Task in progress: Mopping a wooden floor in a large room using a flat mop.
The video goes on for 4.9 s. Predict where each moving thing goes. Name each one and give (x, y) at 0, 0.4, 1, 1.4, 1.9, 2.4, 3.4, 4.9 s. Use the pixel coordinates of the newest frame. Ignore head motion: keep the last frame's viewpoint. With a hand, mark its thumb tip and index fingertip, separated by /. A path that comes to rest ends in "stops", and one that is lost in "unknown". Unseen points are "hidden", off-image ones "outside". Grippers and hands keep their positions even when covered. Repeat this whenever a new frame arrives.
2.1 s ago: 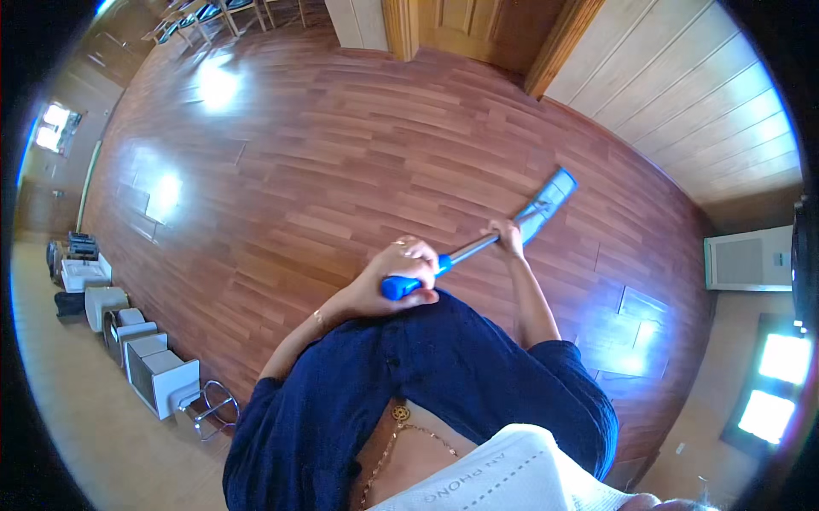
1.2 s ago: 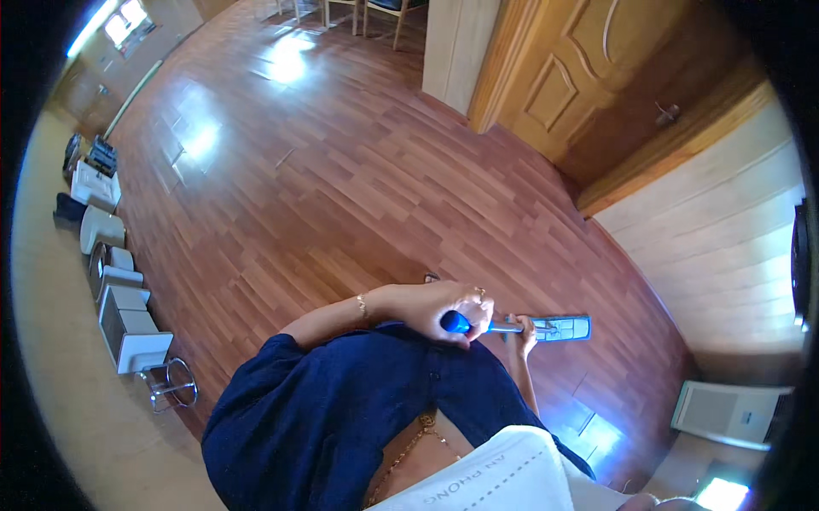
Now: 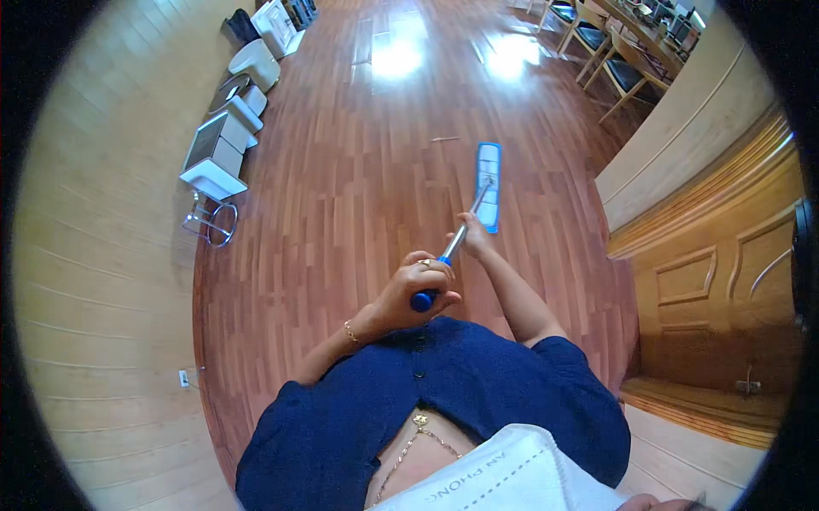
blue flat mop with metal handle: (486, 185) (376, 204) (341, 260) (425, 240) (530, 238) (563, 342) (475, 373) (467, 510)
left hand: (453, 299)/(440, 296) (368, 323)/(356, 326) (270, 439)/(252, 429) (275, 400)/(268, 385) (381, 321)/(368, 305) (395, 340)/(396, 324) (213, 316)/(220, 300) (373, 454)/(377, 450)
right hand: (455, 215)/(450, 217) (367, 259)/(368, 249) (322, 327)/(325, 321) (373, 295)/(374, 293) (457, 254)/(465, 255) (494, 318)/(501, 326) (385, 318)/(393, 326) (453, 450)/(452, 450)

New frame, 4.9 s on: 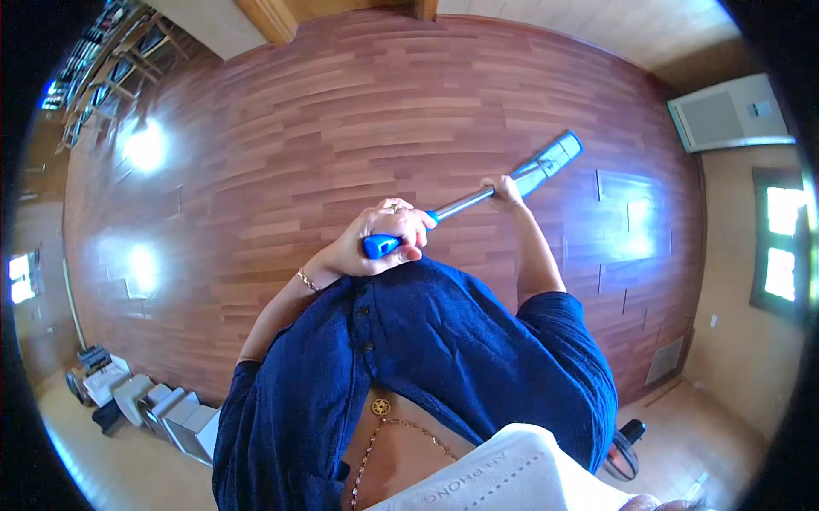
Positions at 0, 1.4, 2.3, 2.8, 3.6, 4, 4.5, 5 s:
blue flat mop with metal handle: (541, 165) (301, 254) (251, 296) (275, 312) (258, 345) (188, 295) (172, 270) (203, 270)
left hand: (417, 260)/(409, 253) (356, 430)/(324, 429) (350, 224)/(342, 224) (394, 237)/(386, 238) (355, 284)/(352, 279) (258, 254)/(256, 250) (259, 245)/(256, 234) (351, 245)/(341, 235)
right hand: (482, 191)/(481, 193) (330, 258)/(312, 236) (398, 395)/(382, 362) (504, 385)/(502, 351) (479, 439)/(457, 420) (263, 326)/(261, 324) (284, 294)/(271, 297) (417, 372)/(410, 325)

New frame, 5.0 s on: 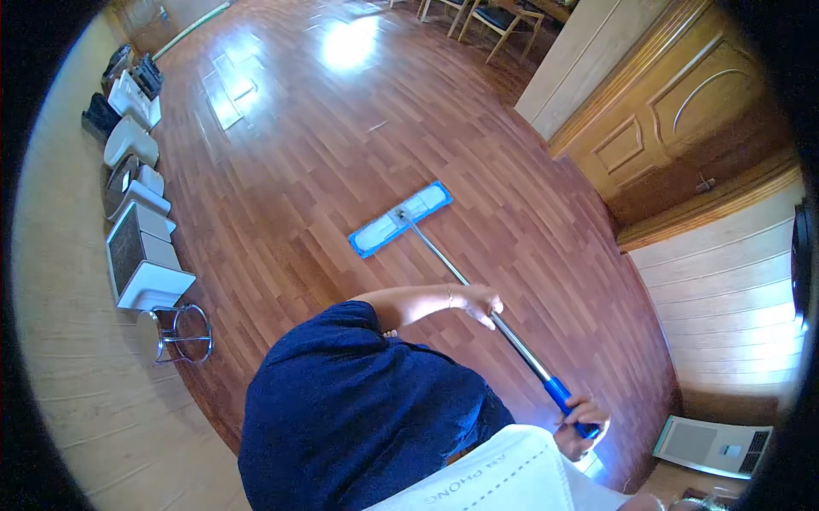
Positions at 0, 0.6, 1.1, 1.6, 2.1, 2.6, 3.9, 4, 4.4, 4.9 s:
blue flat mop with metal handle: (403, 216) (352, 191) (257, 245) (243, 329) (328, 311) (444, 354) (245, 490) (238, 494) (229, 485) (271, 485)
left hand: (491, 328)/(488, 315) (425, 259)/(415, 257) (339, 268)/(337, 270) (327, 317)/(325, 317) (409, 330)/(401, 330) (495, 398)/(488, 392) (347, 441)/(342, 445) (328, 441)/(323, 446) (310, 441)/(307, 445) (380, 454)/(377, 453)
right hand: (590, 444)/(581, 420) (481, 336)/(478, 341) (403, 337)/(404, 338) (404, 354)/(404, 359) (493, 428)/(493, 424) outside outside outside outside outside

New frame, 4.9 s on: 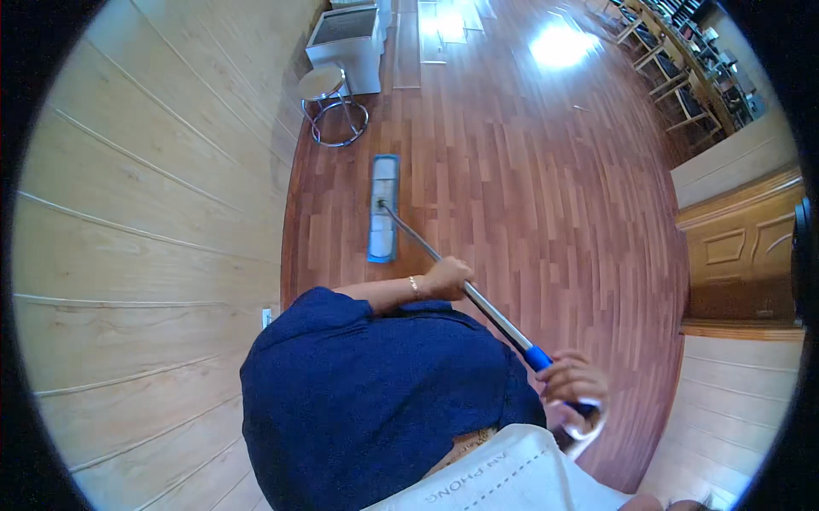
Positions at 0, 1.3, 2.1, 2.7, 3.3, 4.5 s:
blue flat mop with metal handle: (383, 206) (401, 111) (463, 131) (508, 143) (551, 200) (500, 429)
left hand: (467, 289)/(464, 287) (443, 187)/(443, 176) (500, 204)/(510, 185) (378, 221)/(392, 194) (318, 125)/(346, 105) (547, 286)/(555, 305)
right hand: (552, 413)/(551, 400) (452, 233)/(456, 231) (501, 199)/(517, 170) (418, 180)/(423, 175) (440, 181)/(446, 187) (484, 363)/(480, 366)

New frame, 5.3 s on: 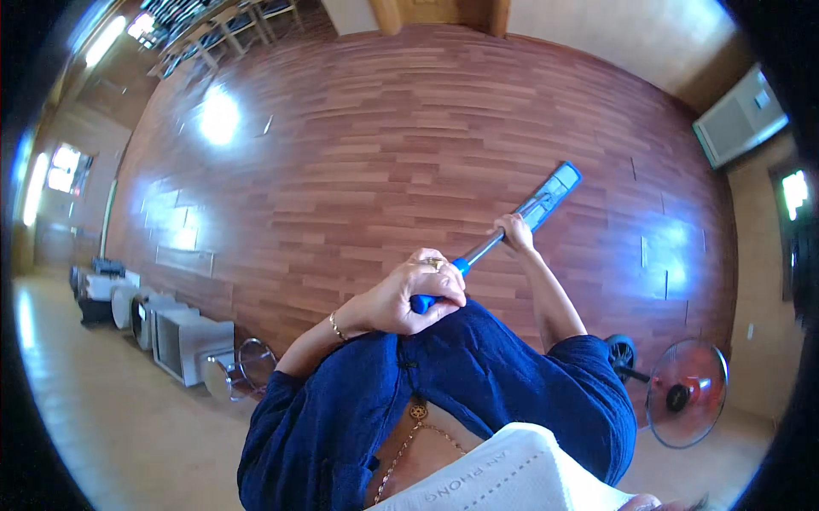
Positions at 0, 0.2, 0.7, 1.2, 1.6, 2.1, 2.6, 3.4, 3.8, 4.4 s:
blue flat mop with metal handle: (545, 199) (476, 182) (322, 246) (326, 267) (397, 206) (530, 156) (590, 222) (569, 179) (496, 103) (334, 174)
left hand: (456, 310)/(459, 307) (413, 313)/(415, 313) (378, 379)/(357, 374) (390, 414)/(352, 398) (408, 369)/(386, 355) (471, 279)/(471, 260) (490, 244)/(493, 238) (486, 164)/(483, 164) (462, 151)/(457, 150) (437, 218)/(421, 238)
right hand: (491, 233)/(499, 233) (438, 229)/(444, 226) (342, 297)/(342, 290) (352, 307)/(348, 307) (389, 262)/(389, 259) (486, 199)/(491, 205) (537, 238)/(544, 239) (529, 190)/(534, 193) (474, 151)/(472, 149) (375, 244)/(370, 242)

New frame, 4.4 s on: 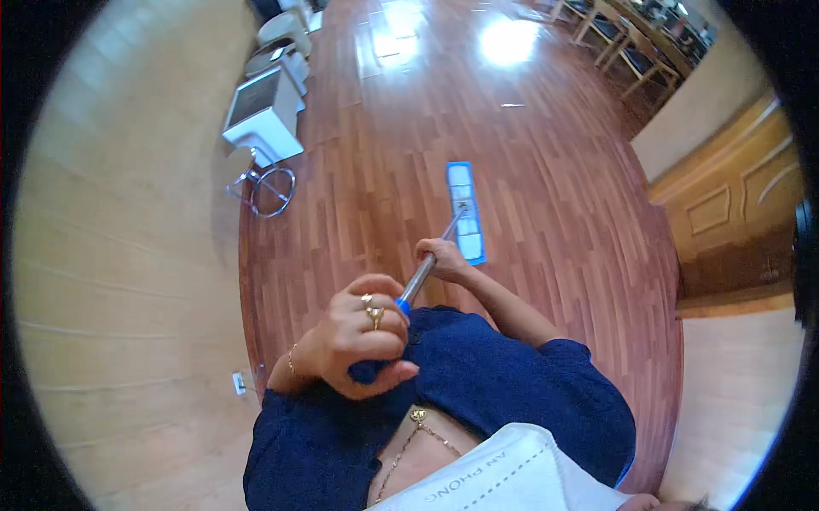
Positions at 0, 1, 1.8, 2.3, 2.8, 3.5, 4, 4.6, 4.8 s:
blue flat mop with metal handle: (465, 210) (404, 207) (588, 255) (613, 377) (614, 416) (619, 400) (667, 333) (681, 220) (682, 195)
left hand: (417, 367)/(391, 359) (352, 354)/(338, 343) (440, 287)/(450, 276) (519, 313)/(529, 310) (564, 350)/(570, 352) (610, 338)/(615, 333) (648, 289)/(651, 283) (674, 251)/(680, 248) (686, 262)/(693, 259)
right hand: (421, 263)/(421, 258) (367, 268)/(363, 262) (503, 261)/(504, 258) (549, 336)/(549, 336) (563, 371)/(566, 379) (586, 379)/(590, 382) (621, 320)/(625, 325) (629, 237)/(638, 231) (667, 247)/(671, 230)

